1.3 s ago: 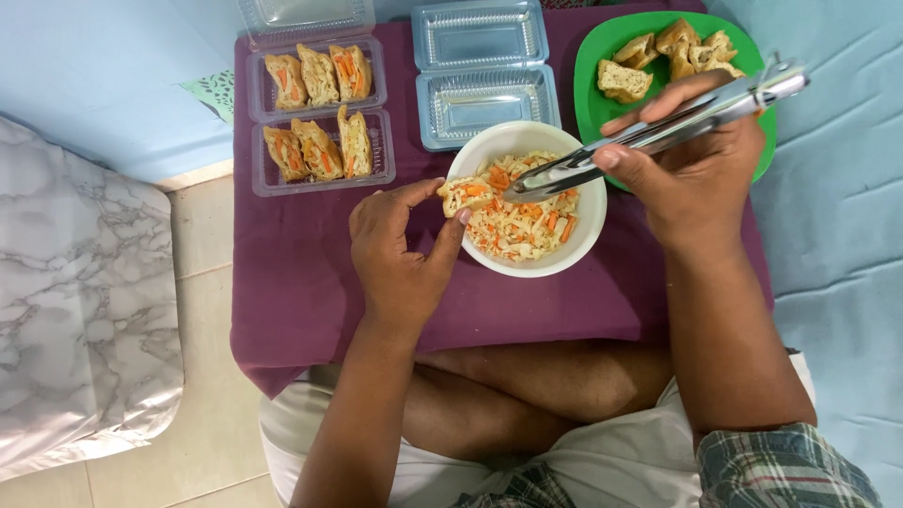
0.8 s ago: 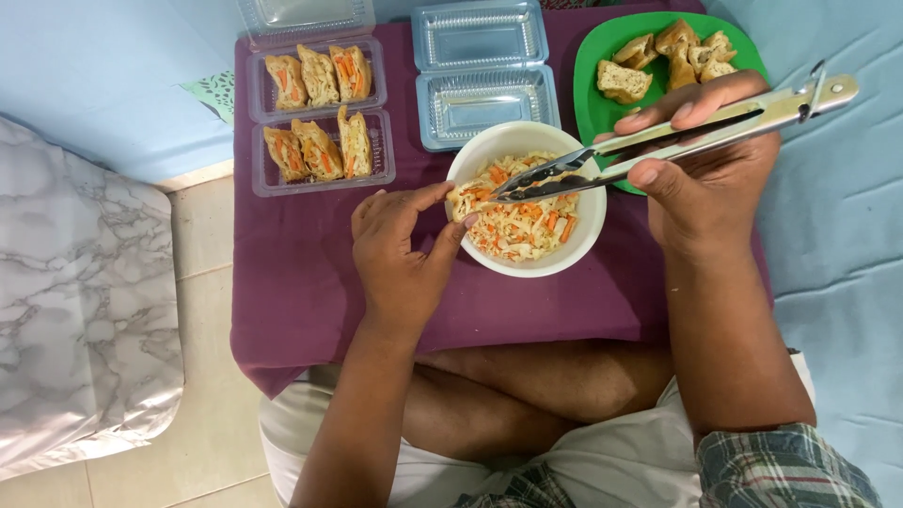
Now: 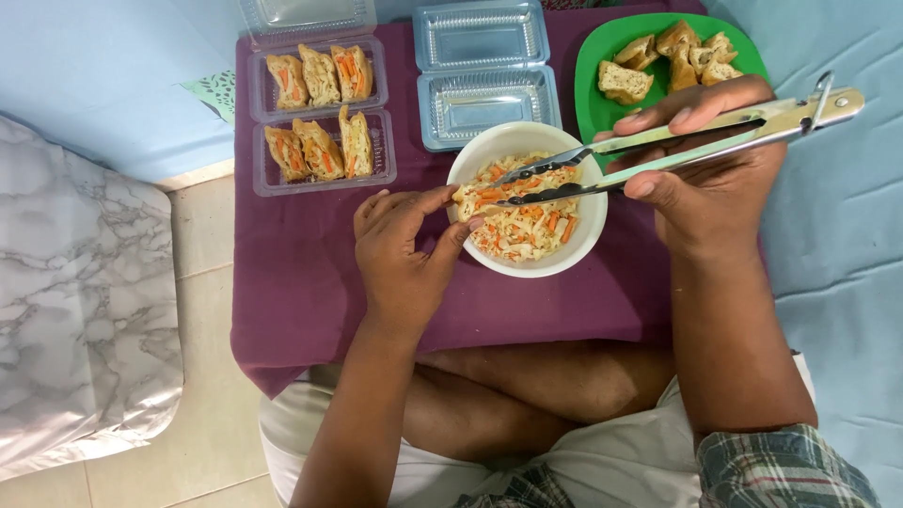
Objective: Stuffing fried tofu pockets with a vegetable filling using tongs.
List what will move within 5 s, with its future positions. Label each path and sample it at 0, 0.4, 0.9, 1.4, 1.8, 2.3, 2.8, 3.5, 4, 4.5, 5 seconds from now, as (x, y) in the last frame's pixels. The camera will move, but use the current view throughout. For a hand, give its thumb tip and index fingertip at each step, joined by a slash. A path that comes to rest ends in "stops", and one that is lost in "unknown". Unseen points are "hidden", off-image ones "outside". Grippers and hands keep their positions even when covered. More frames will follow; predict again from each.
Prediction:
metal tongs: (674, 147) (646, 158) (655, 155) (640, 160) (625, 174) (592, 184) (657, 144) (622, 155) (682, 137) (653, 149) (668, 152)
right hand: (624, 193)/(697, 125) (589, 201)/(652, 144) (595, 203)/(645, 142) (582, 202)/(632, 151) (569, 219)/(613, 167) (546, 225)/(576, 177) (599, 191)/(653, 124) (569, 194)/(607, 144) (630, 168)/(702, 119) (611, 184)/(676, 129) (620, 195)/(688, 132)

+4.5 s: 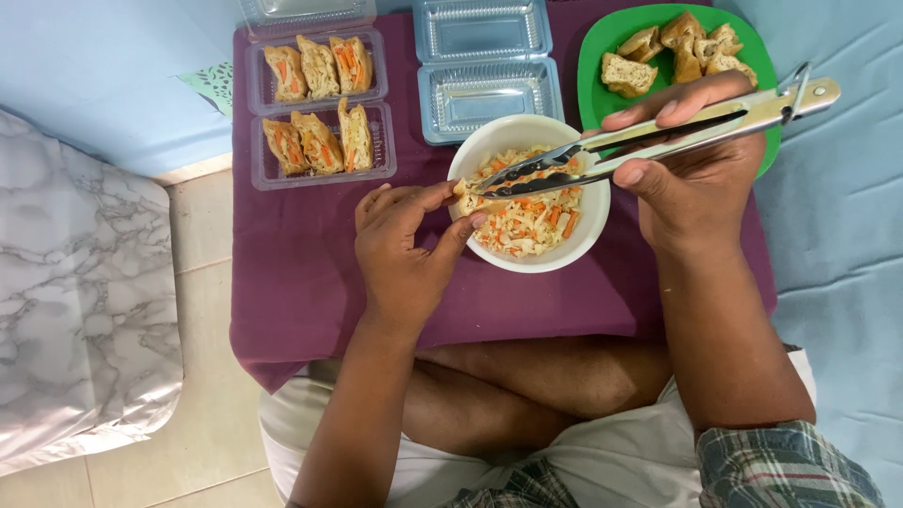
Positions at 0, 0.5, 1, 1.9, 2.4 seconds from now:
metal tongs: (656, 141) (671, 144) (657, 159) (666, 170) (653, 166)
right hand: (612, 178)/(680, 121) (622, 189)/(692, 124) (597, 206)/(662, 149) (607, 218)/(678, 151) (589, 212)/(632, 162)

